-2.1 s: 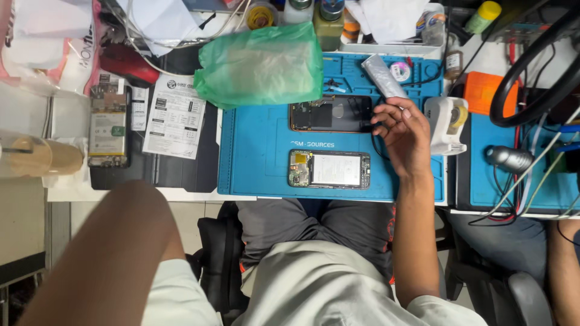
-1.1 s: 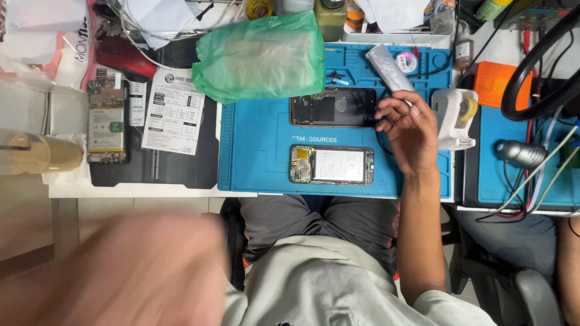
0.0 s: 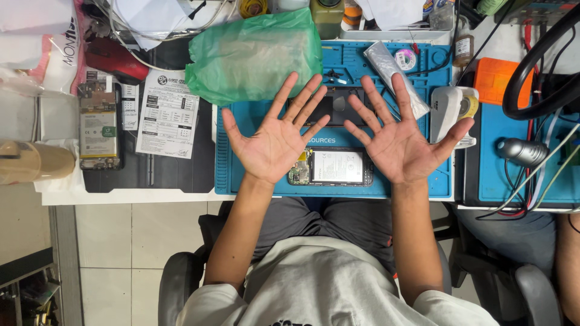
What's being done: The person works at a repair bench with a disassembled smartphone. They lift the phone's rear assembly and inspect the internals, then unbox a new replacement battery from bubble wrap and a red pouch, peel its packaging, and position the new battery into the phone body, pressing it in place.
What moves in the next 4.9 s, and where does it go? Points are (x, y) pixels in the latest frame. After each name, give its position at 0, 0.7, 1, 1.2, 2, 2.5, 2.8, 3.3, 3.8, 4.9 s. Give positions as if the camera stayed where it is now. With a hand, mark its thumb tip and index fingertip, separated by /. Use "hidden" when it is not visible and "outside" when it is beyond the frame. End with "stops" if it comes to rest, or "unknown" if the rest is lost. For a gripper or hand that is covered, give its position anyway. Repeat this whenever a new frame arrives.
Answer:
left hand: (218, 109)/(298, 72) (331, 166)/(335, 95) (324, 146)/(317, 80) (228, 94)/(282, 75) (224, 107)/(272, 85) (253, 96)/(264, 123) (277, 100)/(268, 130) (325, 143)/(314, 74) (254, 98)/(262, 125) (255, 107)/(268, 108)
right hand: (473, 124)/(396, 73) (336, 164)/(354, 97) (357, 149)/(360, 85) (474, 99)/(404, 68) (465, 107)/(404, 85) (435, 95)/(418, 122) (402, 103)/(406, 133) (325, 141)/(352, 77) (439, 98)/(425, 122) (429, 104)/(398, 116)

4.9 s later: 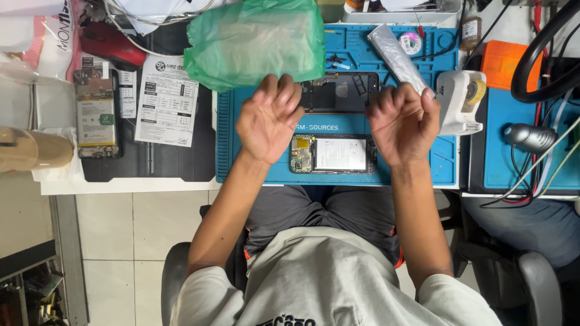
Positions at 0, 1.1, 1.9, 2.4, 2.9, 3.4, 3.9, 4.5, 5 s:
opened smartphone with white battery and yellow-taped board: (333, 154) (331, 156) (322, 144) (321, 142) (317, 145) (324, 144) (328, 146) (326, 149) (325, 152)
left hand: (256, 94)/(269, 96) (296, 181)/(298, 114) (318, 137)/(287, 92) (320, 126)/(300, 91) (321, 129)/(293, 94) (326, 134)/(306, 100) (329, 140)/(308, 99) (331, 146)/(311, 107) (329, 145)/(311, 106)
right hand: (435, 90)/(402, 103) (340, 181)/(339, 135) (331, 136)/(335, 137) (332, 135)/(332, 136) (329, 136)/(329, 137) (335, 132)/(337, 134) (340, 137)/(342, 138) (342, 144)/(341, 144) (342, 147)/(339, 141)

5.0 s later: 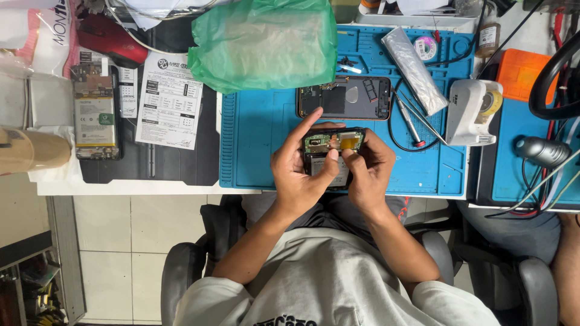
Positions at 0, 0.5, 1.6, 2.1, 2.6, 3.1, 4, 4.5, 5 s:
left hand: (336, 151)/(319, 110) (335, 146)/(315, 108) (339, 151)/(322, 112) (336, 151)/(316, 110) (340, 151)/(326, 123) (337, 151)/(326, 139) (341, 152)/(332, 141) stops
right hand: (348, 151)/(345, 145) (343, 145)/(342, 137) (347, 150)/(346, 142) (344, 151)/(343, 139) (346, 148)/(346, 141) (349, 158)/(346, 137) (349, 152)/(343, 132) (346, 151)/(342, 132) (347, 149)/(347, 128)

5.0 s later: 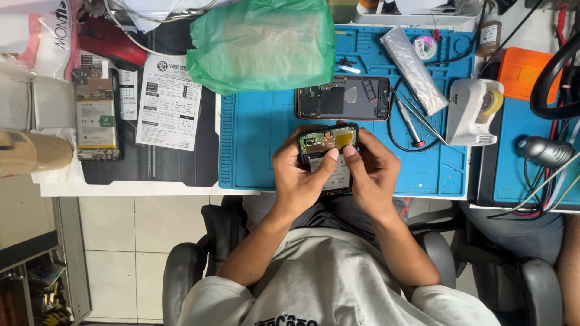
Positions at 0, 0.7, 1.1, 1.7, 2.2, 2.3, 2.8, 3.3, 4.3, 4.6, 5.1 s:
opened smartphone with white battery and yellow-taped board: (329, 158) (327, 156) (327, 157) (302, 118) (302, 120) (301, 120) (300, 125) (312, 138) (304, 126) (304, 123) (305, 119)
left hand: (337, 150)/(331, 141) (337, 144)/(329, 130) (336, 143)/(327, 127) (293, 103)/(285, 89) (290, 109)/(279, 98) (289, 109)/(278, 97) (299, 118)/(286, 108) (330, 137)/(312, 124) (302, 113)/(297, 100) (299, 110)/(292, 95) (299, 107)/(292, 94)
right hand: (347, 149)/(346, 128) (349, 145)/(344, 118) (344, 144)/(344, 115) (345, 162)/(339, 127) (345, 155)/(348, 127) (345, 157)/(348, 128) (345, 147)/(353, 122) (340, 135)/(345, 125) (342, 161)/(343, 126) (346, 159)/(348, 130) (347, 155)/(351, 131)

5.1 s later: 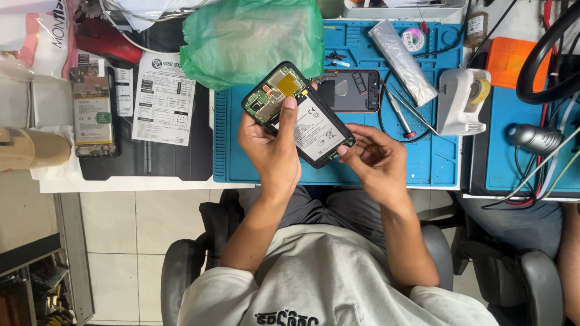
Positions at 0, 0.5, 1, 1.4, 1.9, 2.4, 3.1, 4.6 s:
opened smartphone with white battery and yellow-taped board: (298, 114) (298, 110) (298, 111) (297, 111) (297, 120) (296, 130) (306, 136) (324, 129)
left hand: (291, 101)/(284, 88) (283, 93)/(279, 78) (285, 95)/(280, 82) (280, 95)/(275, 81) (270, 106)/(267, 86) (257, 117)/(265, 103) (276, 129)/(271, 109) (326, 123)/(313, 111)
right hand: (342, 149)/(345, 126) (340, 147)/(344, 120) (342, 145)/(347, 120) (341, 145)/(350, 117) (343, 157)/(354, 133) (335, 169)/(354, 152) (357, 161)/(368, 149) (347, 119)/(351, 97)

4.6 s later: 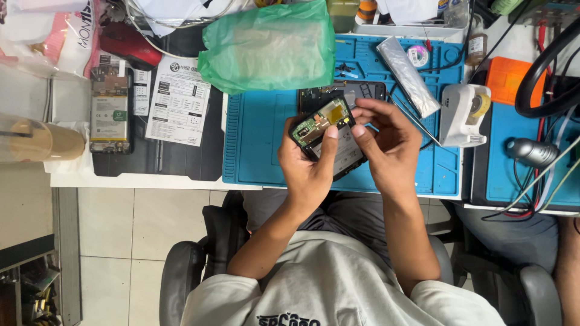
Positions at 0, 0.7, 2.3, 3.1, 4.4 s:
opened smartphone with white battery and yellow-taped board: (330, 138) (333, 144) (338, 153) stops
right hand: (354, 128)/(358, 108) (348, 130)/(350, 124) (215, 45)/(208, 10) outside outside

